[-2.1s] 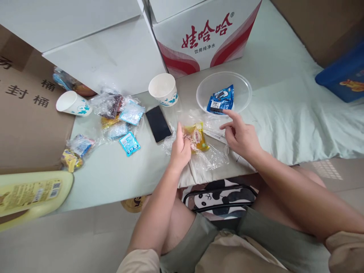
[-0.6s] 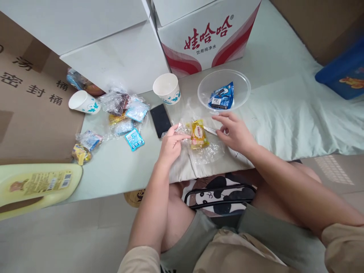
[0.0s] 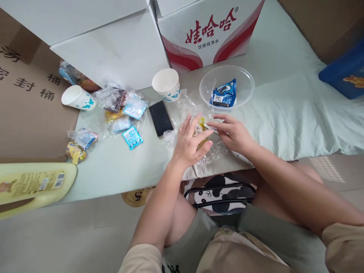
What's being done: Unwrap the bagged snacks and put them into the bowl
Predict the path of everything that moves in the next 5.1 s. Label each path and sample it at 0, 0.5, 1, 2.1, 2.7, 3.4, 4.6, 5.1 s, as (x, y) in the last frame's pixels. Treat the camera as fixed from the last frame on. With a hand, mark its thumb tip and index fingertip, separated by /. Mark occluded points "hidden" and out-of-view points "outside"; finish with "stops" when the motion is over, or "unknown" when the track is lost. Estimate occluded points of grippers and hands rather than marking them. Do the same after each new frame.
yellow snack packet: (201, 130) (201, 130) (201, 130) (198, 123) (198, 124) (201, 129) (199, 124) (202, 127)
clear plastic wrap: (207, 146) (201, 142) (195, 137) (192, 129) (193, 130) (196, 134) (191, 130) (194, 132)
left hand: (210, 141)/(210, 138) (188, 140)/(184, 130) (169, 132)/(170, 122) (167, 131)/(167, 132) (168, 132)/(169, 132) (178, 136)/(180, 136) (157, 127)/(163, 134) (161, 131)/(164, 137)
right hand: (218, 129)/(205, 126) (221, 126)/(208, 122) (228, 126)/(214, 122) (224, 125)/(220, 126) (224, 126)/(220, 128) (222, 128)/(218, 129) (229, 121)/(226, 125) (232, 121)/(229, 125)

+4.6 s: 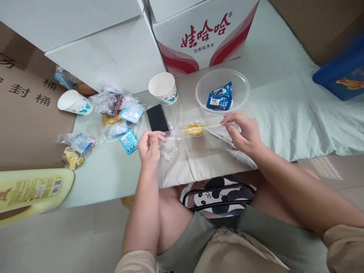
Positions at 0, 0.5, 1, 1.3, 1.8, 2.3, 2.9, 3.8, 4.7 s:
yellow snack packet: (195, 130) (197, 133) (196, 132) (195, 130) (196, 134) (197, 141) (196, 135) (189, 142) (198, 142)
clear plastic wrap: (188, 134) (191, 137) (189, 135) (189, 135) (191, 139) (194, 147) (190, 138) (182, 157) (197, 150)
left hand: (153, 133)/(160, 139) (157, 136)/(161, 142) (165, 136)/(155, 138) (160, 134)/(152, 137) (163, 134)/(161, 136) (179, 140)/(179, 141) (157, 133)/(158, 133) (161, 134)/(165, 137) (176, 145)/(178, 130)
right hand: (225, 125)/(222, 129) (228, 125)/(225, 129) (226, 127)/(221, 129) (225, 128)/(222, 133) (225, 129)/(221, 134) (213, 139)/(210, 143) (227, 125)/(222, 130) (211, 142)/(209, 138) (206, 139)/(209, 141)

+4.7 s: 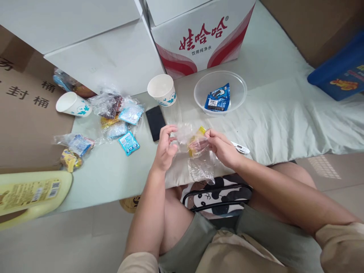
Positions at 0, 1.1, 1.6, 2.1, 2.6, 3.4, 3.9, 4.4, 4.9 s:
yellow snack packet: (197, 143) (188, 138) (198, 139) (196, 141) (198, 142) (197, 143) (199, 146) (199, 145) (203, 155)
clear plastic wrap: (196, 150) (203, 151) (207, 154) (206, 155) (208, 154) (203, 148) (200, 137) (195, 137) (200, 141)
left hand: (176, 145)/(177, 131) (193, 149)/(185, 128) (198, 156)/(194, 134) (195, 153)/(194, 136) (195, 151)/(195, 137) (186, 146)/(189, 137) (163, 148)/(174, 130) (175, 135)/(169, 132) (182, 135)/(170, 121)
right hand: (205, 139)/(208, 141) (218, 150)/(219, 152) (219, 146)/(222, 149) (220, 147)/(221, 152) (222, 144)/(221, 149) (217, 141)/(218, 144) (217, 122)/(221, 126) (217, 118)/(221, 124) (220, 115)/(224, 117)

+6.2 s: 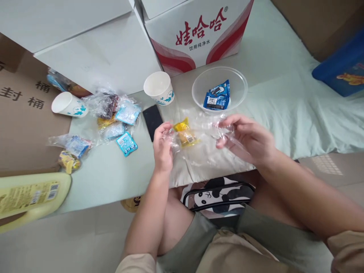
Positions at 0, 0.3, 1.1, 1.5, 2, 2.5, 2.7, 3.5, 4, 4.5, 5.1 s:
clear plastic wrap: (200, 139) (203, 158) (204, 136) (201, 143) (190, 156) (190, 157) (190, 156) (195, 157) (189, 137) (194, 135) (200, 138)
left hand: (168, 136)/(168, 127) (170, 129)/(191, 145) (172, 138)/(166, 118) (183, 142)/(181, 127) (191, 150)/(193, 139) (191, 148)/(192, 139) (191, 148)/(192, 139) (196, 152)/(197, 149) (170, 140)/(159, 139) (184, 142)/(179, 128) (177, 149)/(182, 133)
right hand: (233, 125)/(226, 125) (210, 137)/(207, 131) (216, 139)/(208, 122) (212, 142)/(207, 130) (202, 160)/(194, 158) (201, 158)/(194, 159) (201, 158)/(194, 158) (199, 159)/(197, 159) (209, 139)/(211, 137) (207, 136)/(204, 129) (211, 136)/(210, 133)

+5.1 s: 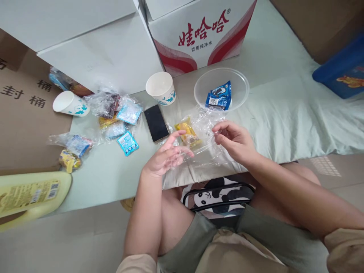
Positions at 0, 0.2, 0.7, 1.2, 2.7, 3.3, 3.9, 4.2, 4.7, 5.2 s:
clear plastic wrap: (202, 138) (197, 136) (194, 131) (196, 131) (194, 144) (196, 143) (195, 145) (194, 143) (194, 143) (196, 152)
left hand: (179, 148)/(184, 133) (172, 137)/(169, 133) (173, 138)/(169, 131) (174, 137)/(172, 139) (172, 136)/(171, 138) (176, 135)/(172, 138) (174, 134)/(169, 138) (175, 135)/(169, 138) (176, 135)/(172, 139) (192, 147)/(190, 145)
right hand: (213, 136)/(213, 133) (214, 136)/(212, 128) (213, 136)/(207, 124) (215, 129)/(214, 129) (209, 136)/(208, 135) (216, 131)/(213, 132) (218, 143)/(208, 135) (210, 137)/(209, 134) (211, 134)/(212, 134) (204, 145)/(204, 145)

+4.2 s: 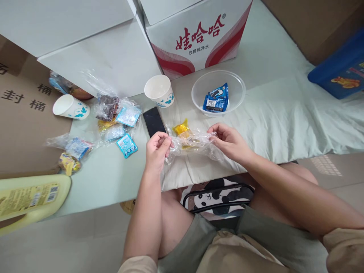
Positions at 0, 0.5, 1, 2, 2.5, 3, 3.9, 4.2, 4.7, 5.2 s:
clear plastic wrap: (192, 145) (191, 145) (195, 153) (190, 140) (187, 143) (186, 139) (185, 152) (188, 157) (196, 156) (185, 154)
left hand: (173, 137)/(167, 140) (174, 137)/(170, 141) (190, 149)/(188, 147) (177, 148)/(174, 137) (165, 136)/(159, 138) (166, 142)/(157, 146) (134, 143)/(142, 143) (175, 151)/(170, 141) (185, 155)/(182, 146) (167, 147)/(168, 151)
right hand: (207, 139)/(207, 135) (208, 136)/(210, 136) (202, 147)/(202, 147) (210, 132)/(212, 132) (215, 137)/(211, 132) (222, 137)/(212, 125) (209, 150)/(201, 144) (207, 149)/(205, 151) (208, 146)/(205, 147) (206, 146)/(203, 143)

